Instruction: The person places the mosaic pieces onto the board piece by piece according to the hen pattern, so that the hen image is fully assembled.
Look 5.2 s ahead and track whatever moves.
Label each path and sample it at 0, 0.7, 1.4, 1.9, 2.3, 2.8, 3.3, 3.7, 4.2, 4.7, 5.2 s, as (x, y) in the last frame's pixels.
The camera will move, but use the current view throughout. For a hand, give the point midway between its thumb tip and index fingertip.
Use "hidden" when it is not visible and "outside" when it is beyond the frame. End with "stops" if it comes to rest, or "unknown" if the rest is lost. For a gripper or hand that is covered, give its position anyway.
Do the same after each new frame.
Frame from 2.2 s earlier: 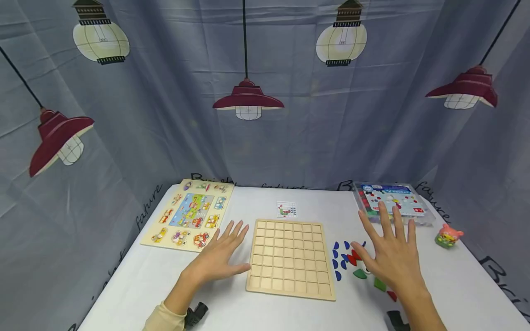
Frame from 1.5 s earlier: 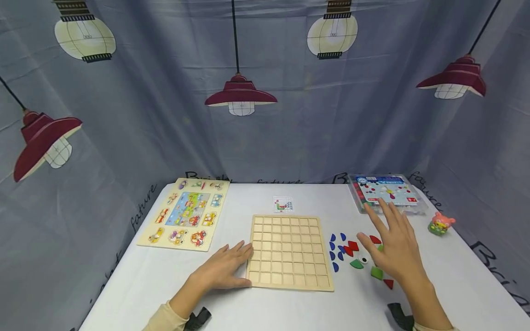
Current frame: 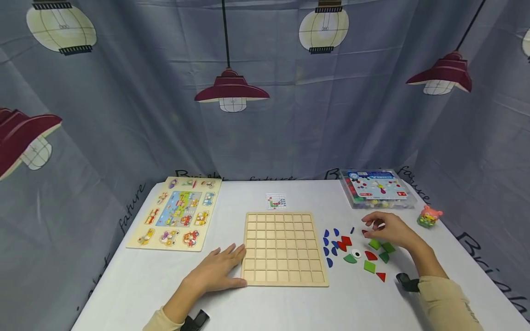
red quarter-circle mosaic piece: (365, 232) (367, 233) (367, 234) (363, 231) (332, 224) (278, 226) (262, 225) stops
right hand: (369, 230) (372, 236) (371, 237) (368, 235) (337, 228) (285, 228) (269, 226) (268, 228) (269, 229) stops

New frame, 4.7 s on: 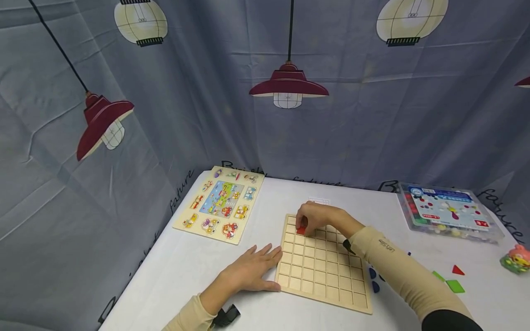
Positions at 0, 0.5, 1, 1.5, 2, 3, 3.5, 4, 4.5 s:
right hand: (307, 234) (311, 233) (341, 235) (397, 248) (419, 285) (413, 288) (416, 290) (417, 290) (413, 283)

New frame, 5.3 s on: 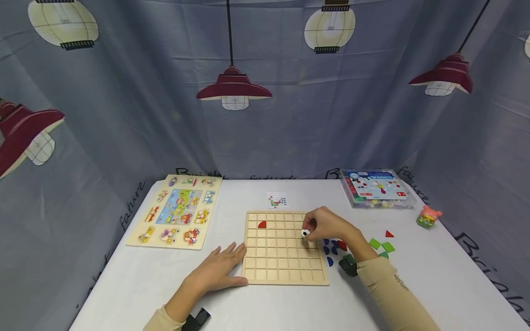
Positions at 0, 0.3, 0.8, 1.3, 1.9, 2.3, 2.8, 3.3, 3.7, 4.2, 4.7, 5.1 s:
white eye mosaic piece: (305, 234) (280, 231) (263, 232) stops
right hand: (311, 237) (286, 235) (267, 235) (265, 236) (264, 237) (265, 237) (268, 237) (294, 237) (316, 237) (341, 237) (379, 232) (391, 234)

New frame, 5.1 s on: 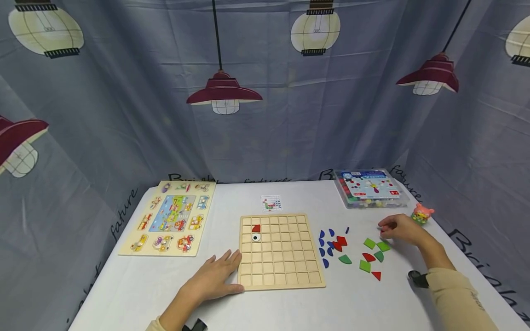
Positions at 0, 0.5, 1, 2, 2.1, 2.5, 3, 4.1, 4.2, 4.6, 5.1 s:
red triangle mosaic piece: (383, 232) (385, 232) (384, 231) (342, 221) (334, 221) (298, 229) (264, 232) (247, 237) stops
right hand: (386, 233) (388, 236) (387, 236) (345, 225) (337, 225) (302, 233) (269, 236) (252, 242) stops

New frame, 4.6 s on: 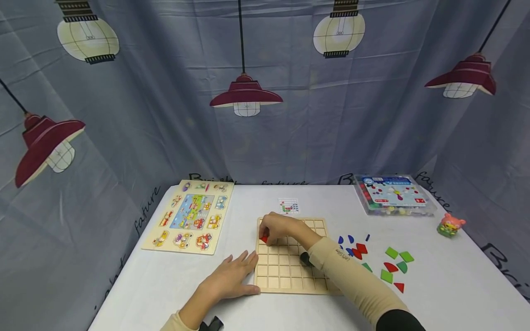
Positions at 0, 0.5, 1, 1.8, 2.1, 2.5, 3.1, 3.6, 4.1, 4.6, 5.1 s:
light green square mosaic piece: (407, 257) (407, 257) (407, 257) (407, 257) (407, 257) (407, 257) (407, 255) (408, 256) (408, 256) (410, 255) (382, 248)
right hand: (268, 244) (268, 244) (275, 242) (320, 247) (361, 248) (404, 255) (414, 259) (415, 261) (416, 261) (418, 259) (388, 253)

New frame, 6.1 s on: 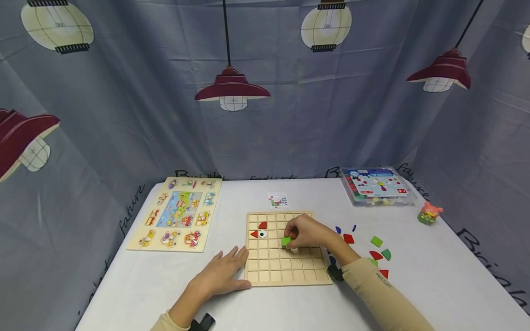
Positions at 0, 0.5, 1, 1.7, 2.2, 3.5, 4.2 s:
light green square mosaic piece: (287, 241) (268, 242) (263, 242) stops
right hand: (292, 245) (274, 245) (268, 246) (269, 247) (272, 247) (357, 243) (384, 242)

